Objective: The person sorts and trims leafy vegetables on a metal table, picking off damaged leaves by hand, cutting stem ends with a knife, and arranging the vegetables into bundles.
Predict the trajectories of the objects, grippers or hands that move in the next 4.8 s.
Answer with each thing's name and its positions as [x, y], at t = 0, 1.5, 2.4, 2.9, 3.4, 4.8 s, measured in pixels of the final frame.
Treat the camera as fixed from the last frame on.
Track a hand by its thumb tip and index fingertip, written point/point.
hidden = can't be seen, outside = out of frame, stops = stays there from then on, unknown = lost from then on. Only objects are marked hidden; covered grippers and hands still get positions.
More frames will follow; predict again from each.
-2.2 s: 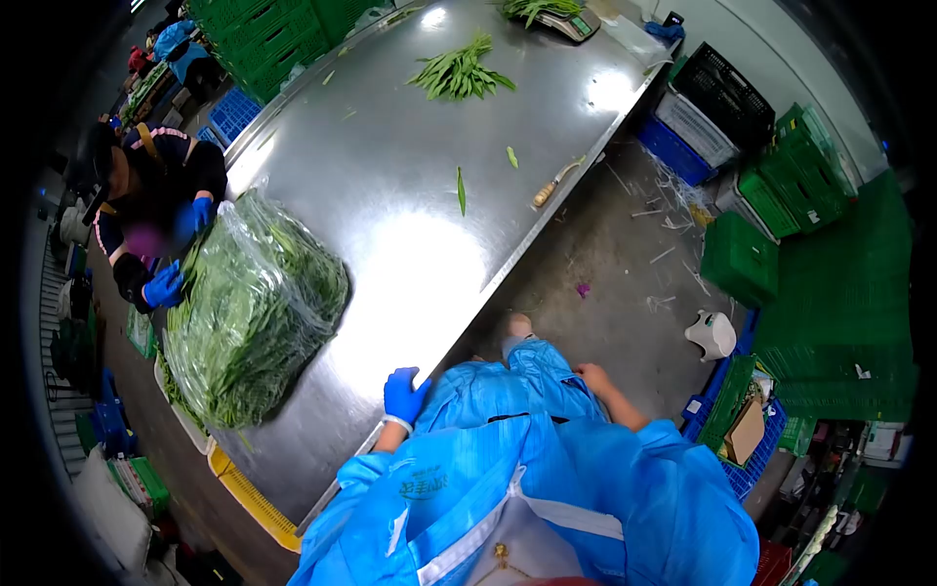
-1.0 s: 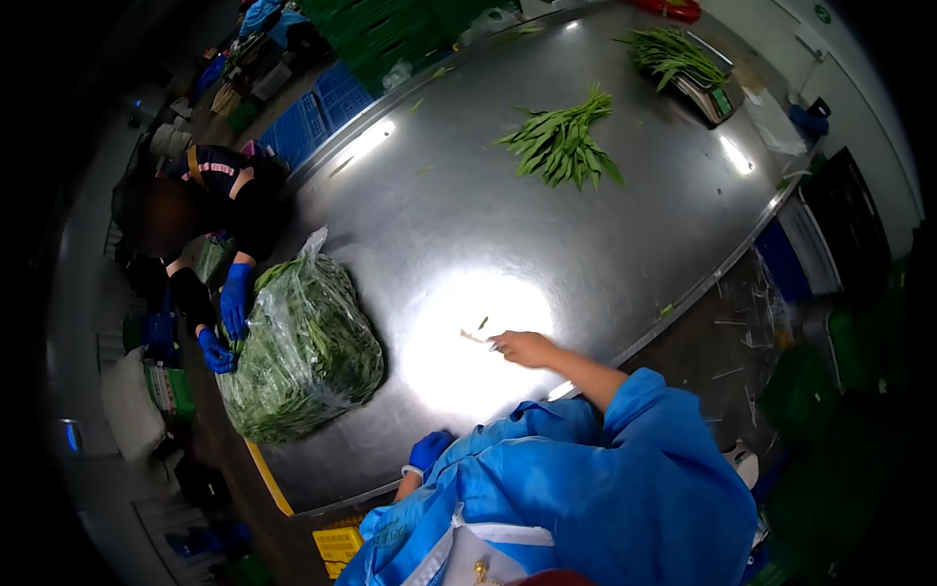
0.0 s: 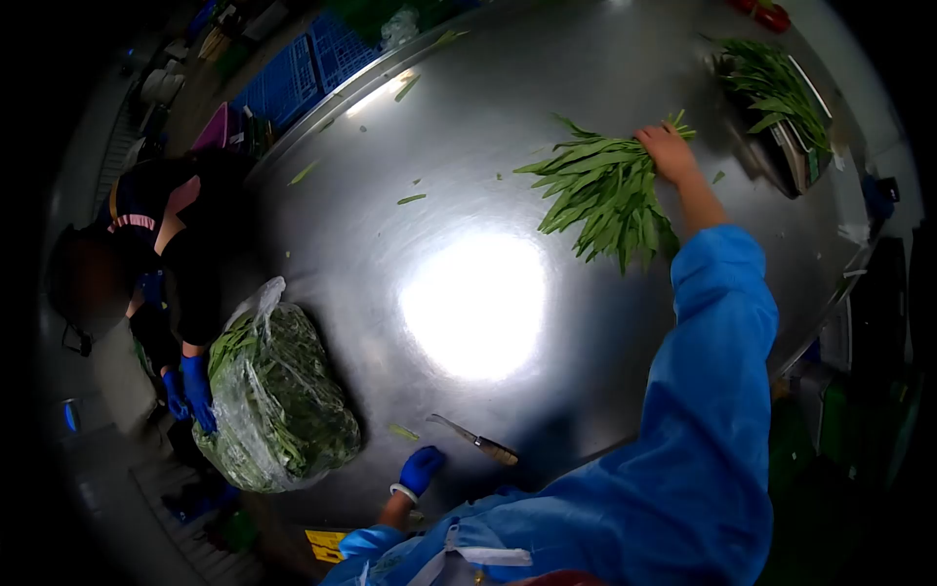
small bunch of leafy greens: [615, 186] [576, 414] [599, 329] [686, 223] stops
left hand: [440, 458]/[441, 458] [296, 461]/[292, 447] [331, 464]/[333, 457] [356, 494]/[356, 487] [346, 537]/[342, 531] [314, 523]/[320, 524]
right hand: [653, 146]/[638, 134] [575, 445]/[574, 433] [658, 357]/[660, 344] [585, 388]/[587, 355] [479, 480]/[482, 465] [372, 521]/[373, 512]

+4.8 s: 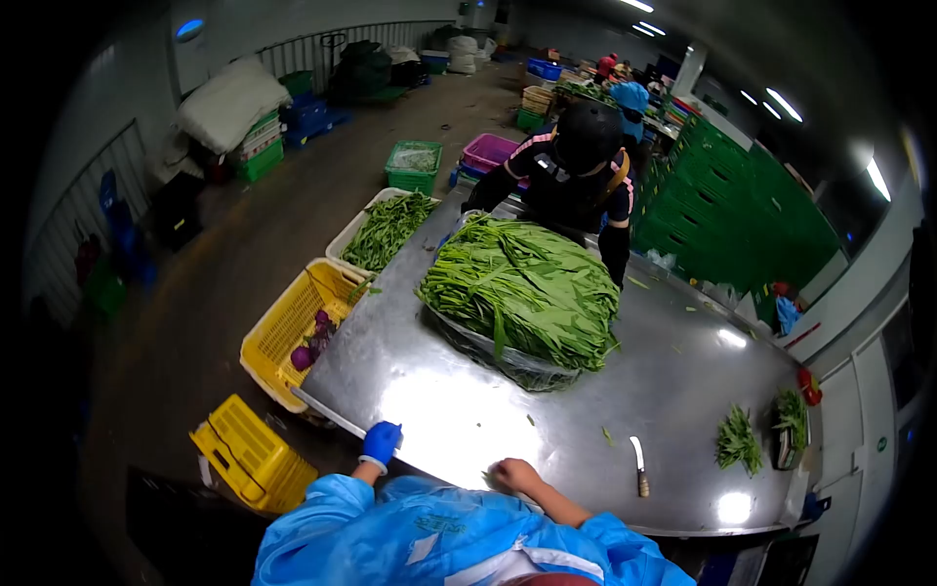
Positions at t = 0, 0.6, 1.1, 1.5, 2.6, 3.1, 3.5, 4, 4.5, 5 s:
large bunch of long-stemmed greens: hidden hidden hidden hidden hidden hidden hidden [488, 275] [502, 261] [505, 257]
left hand: [400, 428]/[396, 436] [384, 577]/[383, 579] [383, 572]/[382, 573] [382, 571]/[380, 570] [399, 424]/[395, 424] [438, 432]/[439, 416] [402, 381]/[402, 379] [440, 274]/[459, 238] [449, 244]/[468, 226] [458, 236]/[473, 221]
right hand: [493, 478]/[497, 472] [531, 520]/[533, 501] [526, 512]/[531, 503] [528, 513]/[532, 502] [437, 450]/[415, 412] [566, 406]/[572, 378] [595, 466]/[611, 446] [481, 316]/[473, 293] [464, 345]/[459, 330] [462, 257]/[455, 255]

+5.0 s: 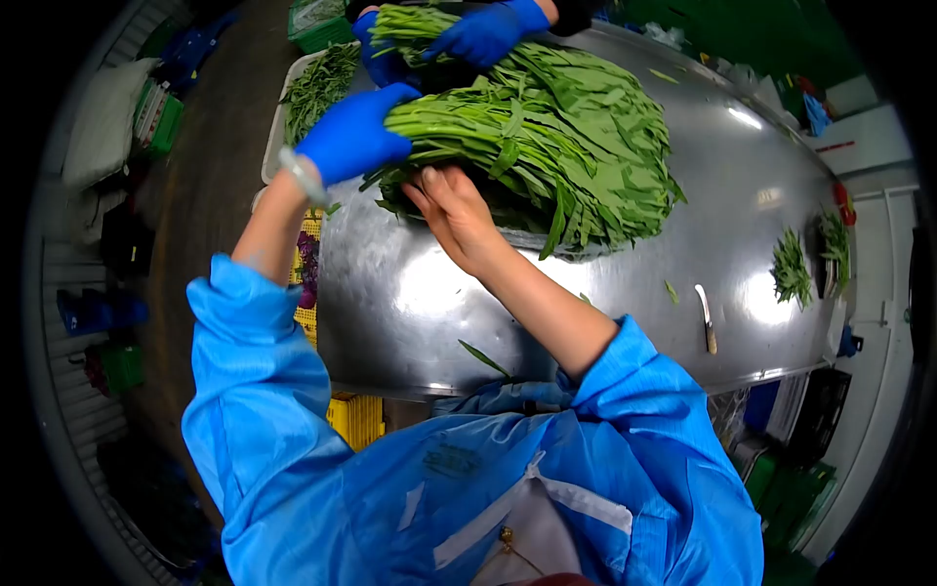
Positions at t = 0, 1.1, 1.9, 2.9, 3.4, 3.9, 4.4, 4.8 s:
curved knife with wooden handle: [707, 319] [707, 319] [707, 319] [689, 318] [655, 371] [605, 369] [632, 348] hidden
large bunch of long-stemmed greens: [505, 144] [620, 276] [557, 376] [608, 392] [592, 397] [589, 406] [591, 380] [674, 400]
left hand: [403, 143]/[417, 97] [564, 319]/[554, 277] [596, 443]/[641, 436] [621, 389]/[629, 353] [610, 384]/[616, 356] [612, 398]/[616, 369] [581, 371]/[568, 333] [668, 407]/[663, 375]
right hand: [427, 177]/[412, 164] [561, 350]/[560, 313] [599, 474]/[588, 457] [682, 337]/[687, 331] [673, 385]/[673, 372] [623, 382]/[627, 369] [654, 369]/[652, 347] [682, 328]/[660, 324]

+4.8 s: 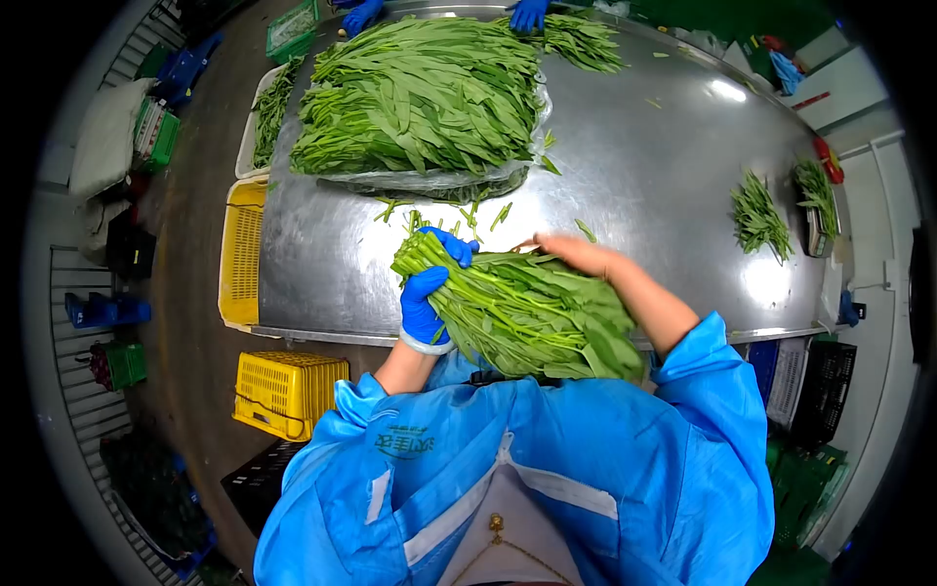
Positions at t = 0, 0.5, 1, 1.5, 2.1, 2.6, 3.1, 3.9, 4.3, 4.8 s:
large bunch of long-stemmed greens: [520, 305] [492, 290] [452, 274] [501, 262] [492, 275] [495, 288] [485, 309] [476, 315] [492, 307] [490, 312]
left hand: [440, 274]/[441, 243] [437, 231]/[450, 223] [379, 253]/[411, 220] [422, 257]/[428, 245] [441, 275]/[451, 245] [451, 280]/[458, 258] [462, 294]/[469, 261] [456, 289]/[470, 285] [333, 220]/[343, 209] [374, 221]/[382, 209]
right hand: [539, 233]/[528, 240] [521, 338]/[517, 290] [505, 335]/[501, 273] [558, 286]/[543, 235] [569, 312]/[552, 247] [564, 325]/[530, 261] [576, 339]/[509, 295] [560, 327]/[505, 299] [592, 347]/[531, 302] [590, 345]/[526, 298]

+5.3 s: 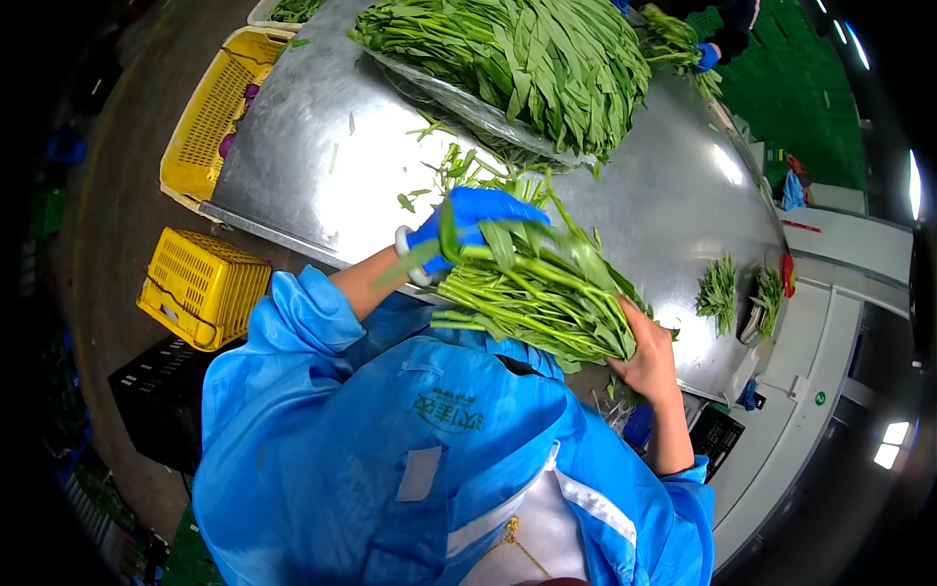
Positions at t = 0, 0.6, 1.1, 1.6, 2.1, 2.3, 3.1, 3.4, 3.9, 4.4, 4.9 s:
large bunch of long-stemmed greens: [549, 296] [558, 275] [569, 274] [574, 270] [586, 275] [584, 271] [577, 273] [577, 262] [561, 276] [568, 287] [574, 294]
left hand: [511, 224]/[534, 213] [490, 168]/[489, 171] [491, 214]/[496, 205] [464, 208]/[463, 215] [414, 157]/[428, 162] [514, 241]/[505, 216] [526, 252]/[536, 226] [516, 236]/[511, 220] [500, 272]/[513, 250] [475, 185]/[490, 189] [499, 182]/[504, 176]
right hand: [612, 356]/[618, 300] [608, 341]/[624, 283] [596, 334]/[614, 284] [596, 331]/[615, 283] [608, 334]/[620, 289] [599, 331]/[609, 290] [594, 334]/[612, 283] [593, 336]/[604, 294] [583, 351]/[596, 286] [597, 365]/[611, 305] [595, 368]/[612, 311]

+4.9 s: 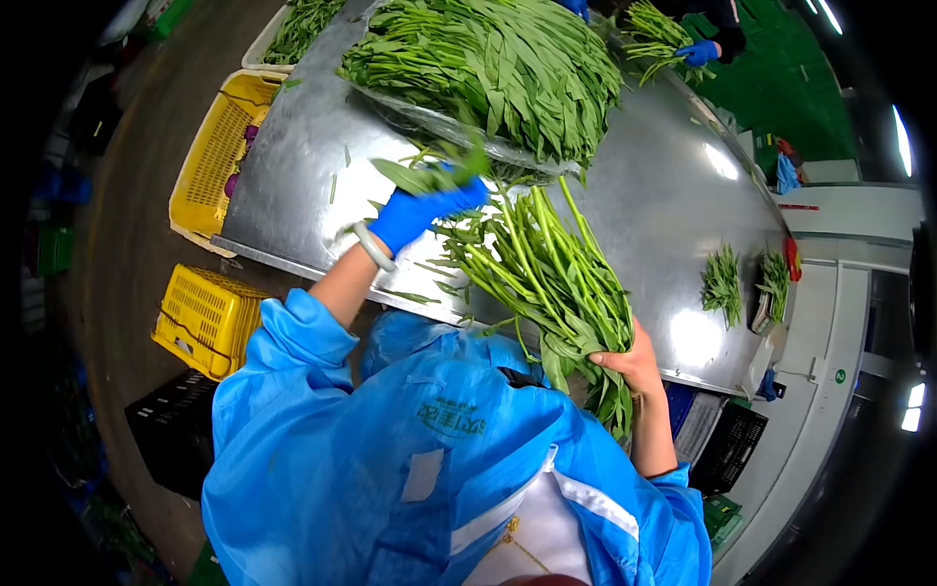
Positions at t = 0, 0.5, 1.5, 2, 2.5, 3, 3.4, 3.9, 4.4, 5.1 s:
large bunch of long-stemmed greens: [564, 290] [572, 283] [554, 272] [555, 286] [558, 300] [538, 314] [535, 327] [534, 330] [541, 329] [554, 310]
left hand: [476, 189]/[481, 185] [515, 236]/[528, 211] [461, 193]/[479, 201] [420, 167]/[424, 171] [432, 177]/[451, 182] [391, 162]/[406, 154] [488, 267]/[507, 249] [462, 213]/[468, 157] [407, 157]/[402, 141] [472, 212]/[476, 214]
right hand: [591, 359]/[604, 303] [592, 351]/[604, 294] [587, 337]/[601, 274] [603, 352]/[614, 288] [608, 363]/[603, 310] [612, 359]/[590, 331] [604, 365]/[572, 333] [603, 366]/[569, 349] [613, 368]/[580, 340] [617, 368]/[600, 312]

